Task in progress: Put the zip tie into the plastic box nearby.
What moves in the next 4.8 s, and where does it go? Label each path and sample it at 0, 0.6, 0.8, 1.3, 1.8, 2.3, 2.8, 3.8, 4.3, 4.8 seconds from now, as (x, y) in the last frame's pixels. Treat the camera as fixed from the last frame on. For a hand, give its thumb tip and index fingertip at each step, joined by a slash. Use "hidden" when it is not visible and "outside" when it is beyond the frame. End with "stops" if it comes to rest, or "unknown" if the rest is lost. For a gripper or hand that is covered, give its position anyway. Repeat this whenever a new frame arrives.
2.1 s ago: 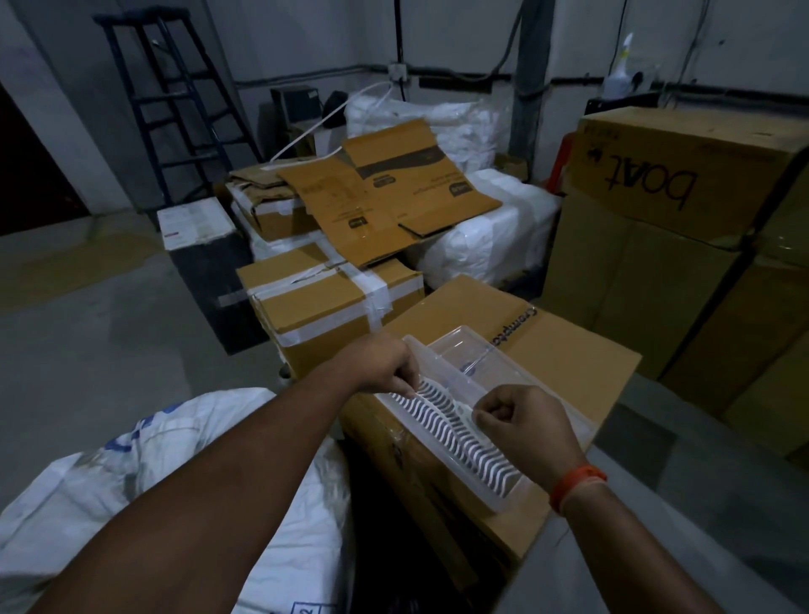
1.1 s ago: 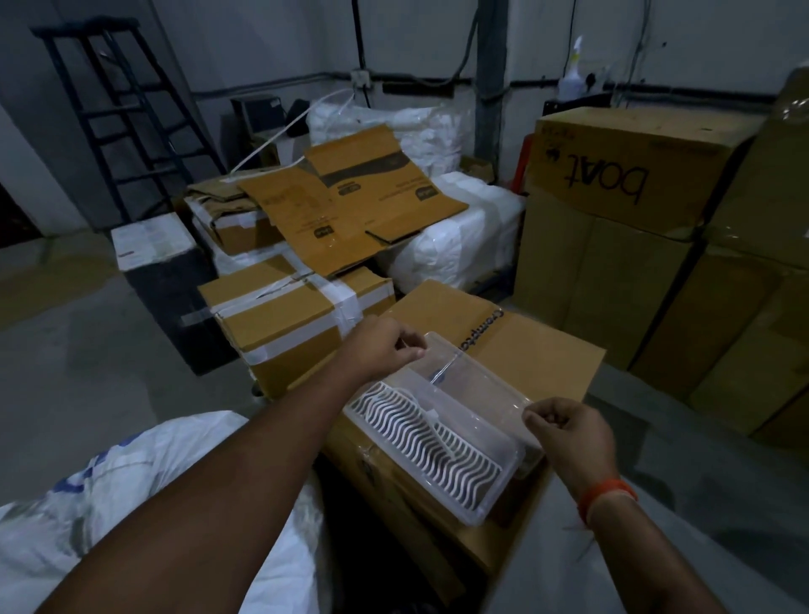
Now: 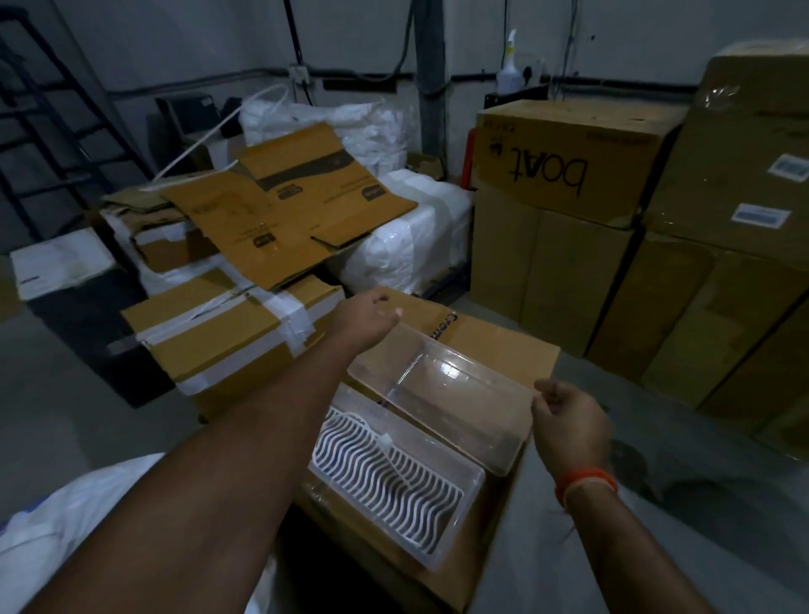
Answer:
clear plastic box lid: (442, 394) (408, 390) (413, 375) (396, 390) (380, 448) (382, 448) (381, 444) (386, 443) (390, 440) (389, 437)
left hand: (401, 307)/(387, 294) (336, 328)/(333, 336) (324, 333)/(321, 337) (281, 365)/(277, 347) (270, 421)/(267, 403) (269, 425)/(269, 410) (276, 429)/(260, 409) (299, 379)/(312, 372) (278, 393)/(275, 384) (339, 471)/(330, 456)
right hand: (537, 394)/(535, 379) (486, 417)/(490, 405) (490, 425)/(491, 416) (458, 484)/(469, 462) (419, 539)/(429, 521) (427, 556)/(441, 584) (410, 565)/(423, 565) (470, 472)/(470, 464) (445, 440)/(440, 424) (399, 439)/(385, 426)

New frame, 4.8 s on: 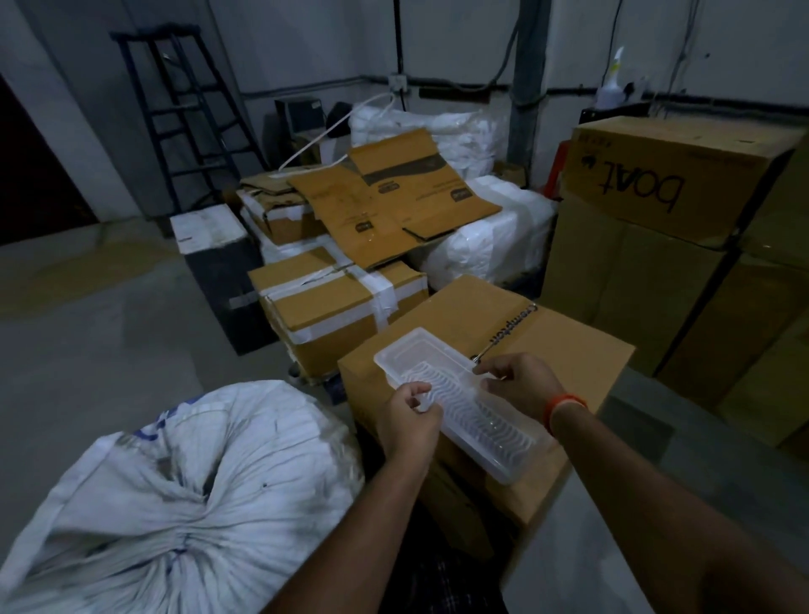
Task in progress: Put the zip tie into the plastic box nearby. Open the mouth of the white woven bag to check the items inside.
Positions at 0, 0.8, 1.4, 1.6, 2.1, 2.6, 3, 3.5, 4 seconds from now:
clear plastic box lid: (463, 399) (458, 376) stops
white woven bag: (196, 513) (196, 513) (196, 513) (184, 571) (184, 556) (192, 554) (210, 569) (225, 564) (228, 560)
left hand: (436, 399)/(430, 387) (269, 479)/(266, 467) (43, 574)/(35, 552) outside outside (25, 586)/(3, 575) outside outside outside
right hand: (485, 385)/(474, 374) (329, 459)/(320, 448) (107, 537)/(93, 530) (65, 525)/(49, 523) outside/(14, 485) (69, 543)/(42, 509) (169, 549)/(148, 526) outside/(270, 597) outside/(285, 604)

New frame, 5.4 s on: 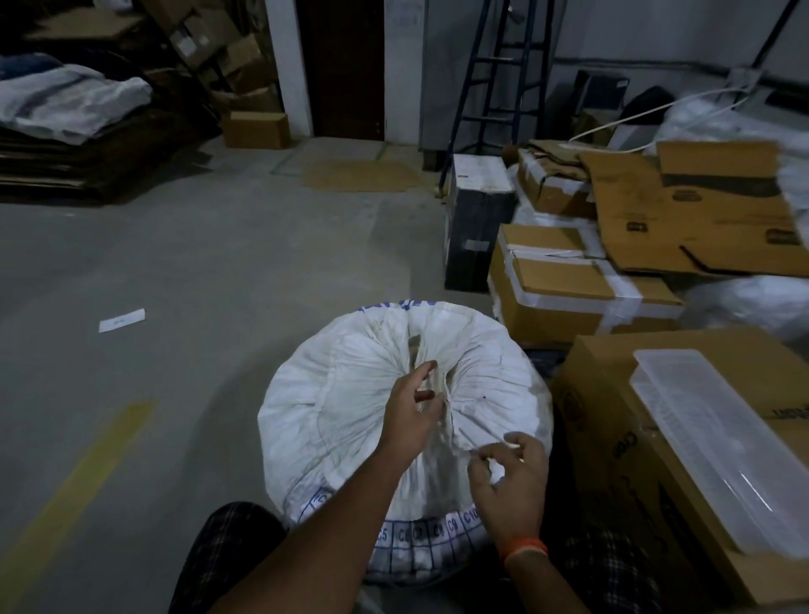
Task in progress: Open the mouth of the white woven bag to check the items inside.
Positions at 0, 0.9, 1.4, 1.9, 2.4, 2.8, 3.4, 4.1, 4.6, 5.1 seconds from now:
left hand: (438, 393)/(434, 360) (392, 387)/(386, 368) (367, 412)/(359, 400) (336, 421)/(333, 400) (324, 455)/(315, 434) (362, 383)/(366, 363) (418, 358)/(427, 351) (319, 343)/(326, 334) (316, 358)/(314, 343) (361, 488)/(377, 408)
right hand: (477, 462)/(476, 458) (478, 389)/(473, 369) (487, 417)/(485, 394) (531, 427)/(526, 405) (545, 381)/(539, 362) (493, 433)/(504, 422) (466, 460)/(474, 449) (548, 407)/(540, 388) (532, 383)/(530, 365) (427, 515)/(422, 433)

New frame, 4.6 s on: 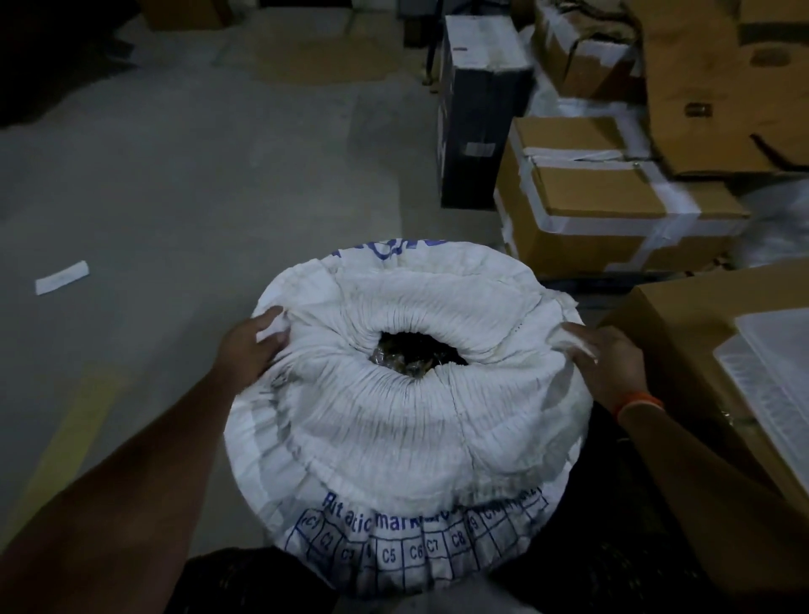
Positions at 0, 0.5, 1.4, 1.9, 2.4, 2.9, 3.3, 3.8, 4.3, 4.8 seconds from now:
white woven bag: (410, 405) (410, 418) (426, 453) (420, 448) (423, 410) (416, 390) (414, 396) (416, 438) (415, 428) (417, 438)
left hand: (286, 336)/(281, 314) (359, 525)/(370, 409) outside/(449, 583) (371, 355)/(381, 339) (363, 326)/(360, 314) (262, 301)/(270, 284) (269, 318)/(268, 303) (369, 587)/(365, 450) (377, 576)/(377, 509) (397, 598)/(407, 535)
right hand: (571, 351)/(568, 327) (448, 552)/(434, 443) (551, 579)/(512, 545) (538, 381)/(523, 378) (526, 333)/(519, 322) (478, 248)/(458, 243) (463, 257)/(462, 239) (439, 576)/(417, 463) (450, 601)/(433, 497) (480, 560)/(456, 534)

